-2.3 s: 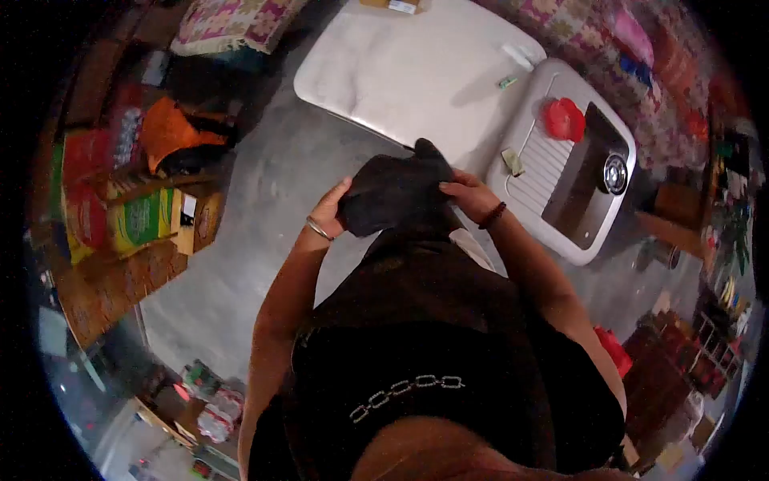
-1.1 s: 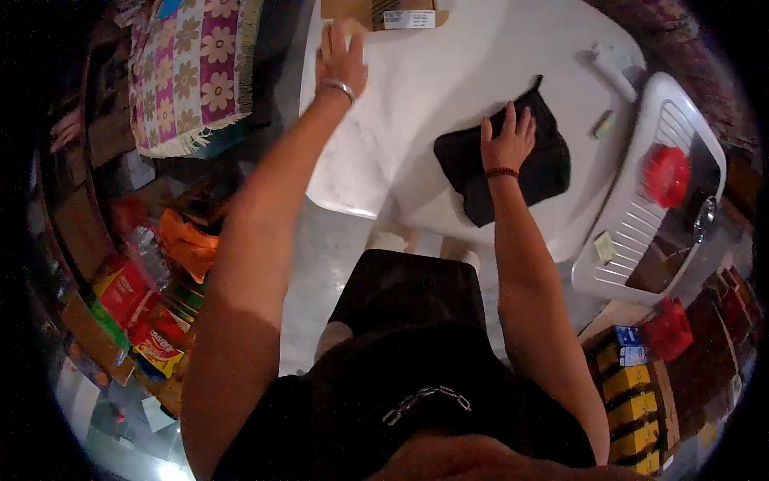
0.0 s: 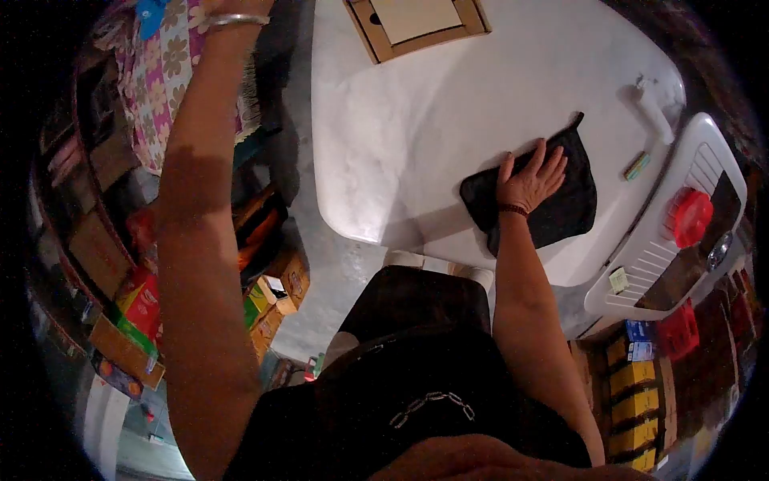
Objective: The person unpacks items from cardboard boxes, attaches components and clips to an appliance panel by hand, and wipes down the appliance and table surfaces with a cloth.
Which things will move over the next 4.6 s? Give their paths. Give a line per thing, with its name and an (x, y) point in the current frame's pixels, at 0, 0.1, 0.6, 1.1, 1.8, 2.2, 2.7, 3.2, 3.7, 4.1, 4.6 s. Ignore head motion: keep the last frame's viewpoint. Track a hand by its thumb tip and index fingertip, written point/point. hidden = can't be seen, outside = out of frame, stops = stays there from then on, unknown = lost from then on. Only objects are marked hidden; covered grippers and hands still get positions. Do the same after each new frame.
black cleaning cloth: (532, 192) (533, 192) (533, 191) (532, 189) (531, 228) stops
open brown cardboard box: (417, 24) (417, 25) (419, 17) (438, 35) (336, 167) (310, 283) (227, 442) (202, 476) (188, 448) (180, 441) (181, 434)
small beige and white product box: (416, 17) (417, 17) (418, 10) (443, 27) (406, 178) (385, 321) (291, 471) (238, 480) outside outside outside
left hand: outside outside outside outside (277, 190)/(288, 165) (308, 341)/(292, 307) (232, 437)/(219, 405) (221, 477)/(209, 463) (194, 449)/(190, 429) (186, 444)/(190, 419) (185, 441)/(181, 408)
right hand: (511, 154)/(542, 140) (512, 154)/(543, 140) (511, 153)/(543, 140) (511, 154)/(542, 141) (492, 166)/(531, 145) (428, 329)/(452, 289) outside (267, 472)/outside unknown

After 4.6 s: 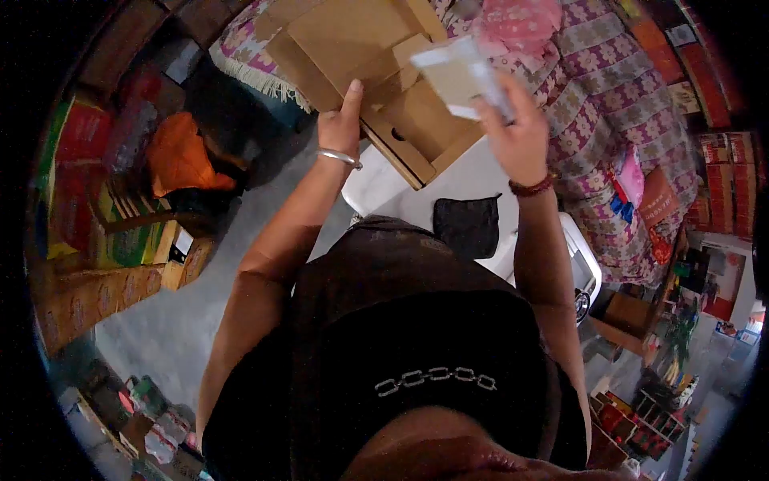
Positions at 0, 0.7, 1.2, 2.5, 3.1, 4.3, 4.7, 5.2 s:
open brown cardboard box: (379, 82) (385, 81) (387, 85) (415, 167) (421, 200) stops
small beige and white product box: (460, 78) (431, 112) (439, 115) (513, 177) (497, 143) (469, 139) (466, 128) (457, 129)
left hand: (356, 84)/(359, 87) (372, 90)/(377, 96) (401, 105)/(396, 100) (400, 170)/(397, 172) (490, 145)/(470, 121) (415, 154)/(437, 103) (398, 144)/(419, 108) (416, 141)/(422, 117)
right hand: (475, 104)/(492, 77) (437, 134)/(457, 98) (451, 126)/(453, 110) (549, 198)/(516, 173) (523, 156)/(500, 142) (523, 140)/(494, 129) (530, 127)/(504, 114) (523, 127)/(497, 114)

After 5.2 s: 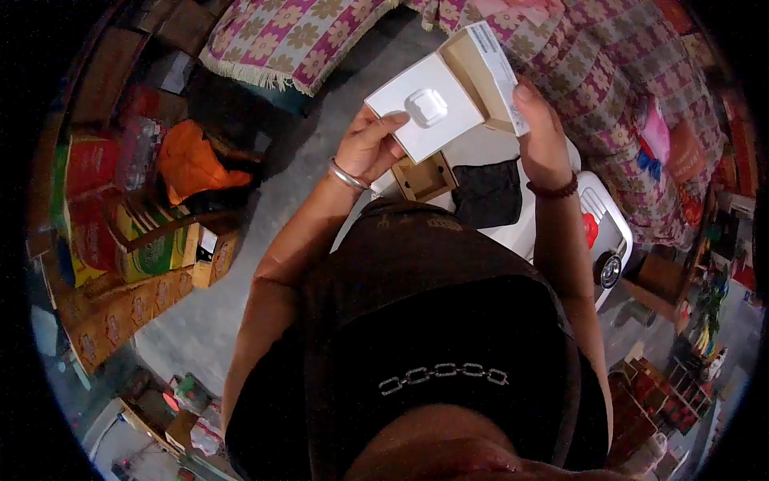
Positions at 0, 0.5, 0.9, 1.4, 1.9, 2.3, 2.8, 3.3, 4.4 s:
small beige and white product box: (445, 99) (427, 104) (429, 123) (443, 184) (440, 206) (449, 195) (443, 192) (464, 194) (472, 198)
left hand: (402, 117)/(406, 91) (400, 110)/(404, 92) (417, 123)/(421, 111) (434, 173)/(439, 166) (435, 205)/(433, 198) (435, 184)/(438, 188) (429, 162)/(455, 177) (441, 161)/(467, 171) (456, 170)/(479, 182)
right hand: (519, 88)/(490, 75) (450, 128)/(464, 88) (417, 165)/(446, 119) (457, 180)/(454, 183) (450, 204)/(453, 199) (443, 202)/(469, 174) (437, 220)/(467, 171) (472, 223)/(491, 175) (465, 231)/(483, 184)

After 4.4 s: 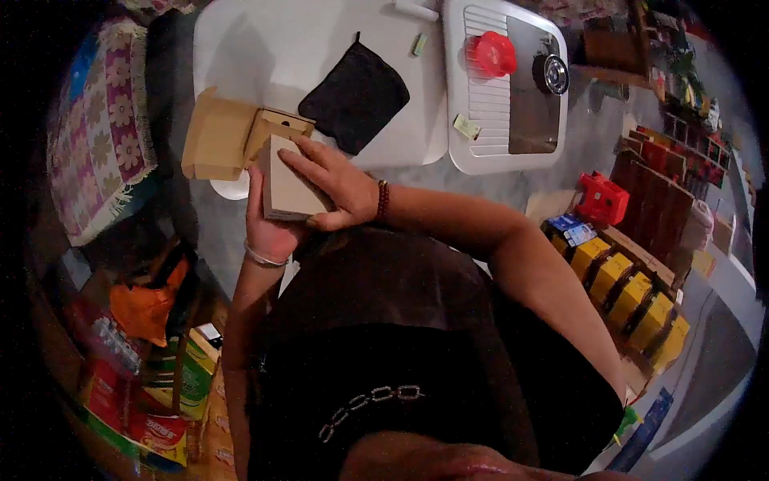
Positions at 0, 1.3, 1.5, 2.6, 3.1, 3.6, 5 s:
black cleaning cloth: (356, 99) (356, 99) (356, 99) (327, 59) (235, 28) (265, 99) (270, 133)
open brown cardboard box: (240, 136) (240, 136) (240, 136) (245, 144) (245, 156) (176, 157) hidden
small beige and white product box: (292, 179) (273, 144) (276, 138) (268, 151) (269, 157) (203, 144) hidden
small pale green packet: (466, 126) (463, 129) (463, 122) (467, 86) stops
left hand: (250, 170)/(289, 146) (261, 155)/(249, 142) (264, 157)/(256, 145) (238, 175)/(233, 168) (224, 183)/(229, 178) (158, 195)/(166, 186) (214, 170)/(205, 173)
right hand: (314, 225)/(289, 152) (454, 134)/(472, 124) (456, 131)/(466, 128) (311, 74)/(317, 52) (206, 32)/(207, 14) (269, 139)/(254, 131) (252, 167)/(246, 146)

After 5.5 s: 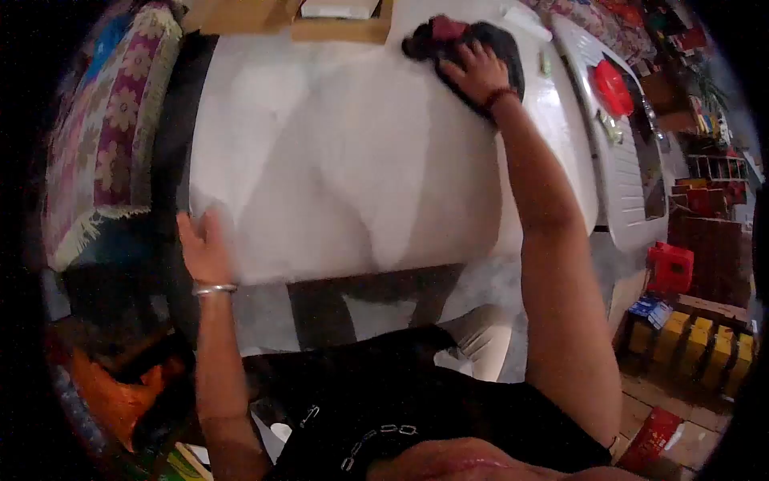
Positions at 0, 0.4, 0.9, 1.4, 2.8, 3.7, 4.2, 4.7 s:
black cleaning cloth: (471, 60) (388, 177) (231, 233) (206, 269) (242, 86) (253, 160) (268, 237) (331, 216)
left hand: (208, 211)/(183, 212) (191, 215)/(185, 205) (216, 271)/(206, 246) (202, 248)/(197, 234) (253, 125)/(251, 115) (245, 153)/(244, 145) (269, 213)/(268, 204) (337, 203)/(336, 195)
right hand: (443, 67)/(460, 44) (389, 245)/(366, 203) (234, 312)/(208, 296) (245, 209)/(222, 181) (265, 205)/(254, 162) (260, 204)/(244, 165) (257, 195)/(237, 171) (261, 177)/(247, 158)

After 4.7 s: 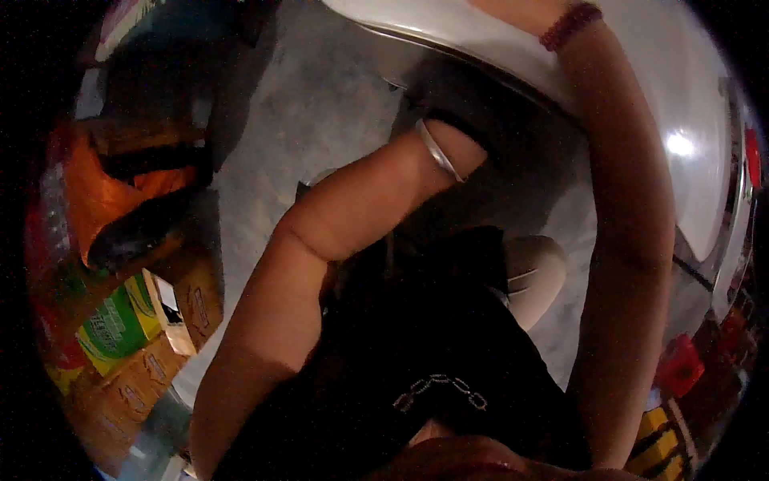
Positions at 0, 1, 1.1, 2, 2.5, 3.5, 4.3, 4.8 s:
black cleaning cloth: (463, 106) (503, 113) (505, 107) (586, 134) (644, 198) (641, 203) (621, 191) (485, 125)
left hand: (488, 92)/(489, 84) (474, 75)/(479, 70) (513, 74)/(512, 71) (558, 84)/(565, 82) (546, 76)/(556, 72) (551, 59)/(550, 22) (541, 57)/(546, 19) (551, 60)/(562, 22)
right hand: outside (556, 114)/(556, 103) (535, 108)/(556, 102) (585, 141)/(608, 130) (654, 197)/(671, 206) (667, 227)/(672, 235) (646, 208)/(650, 213) (526, 124)/(521, 122)

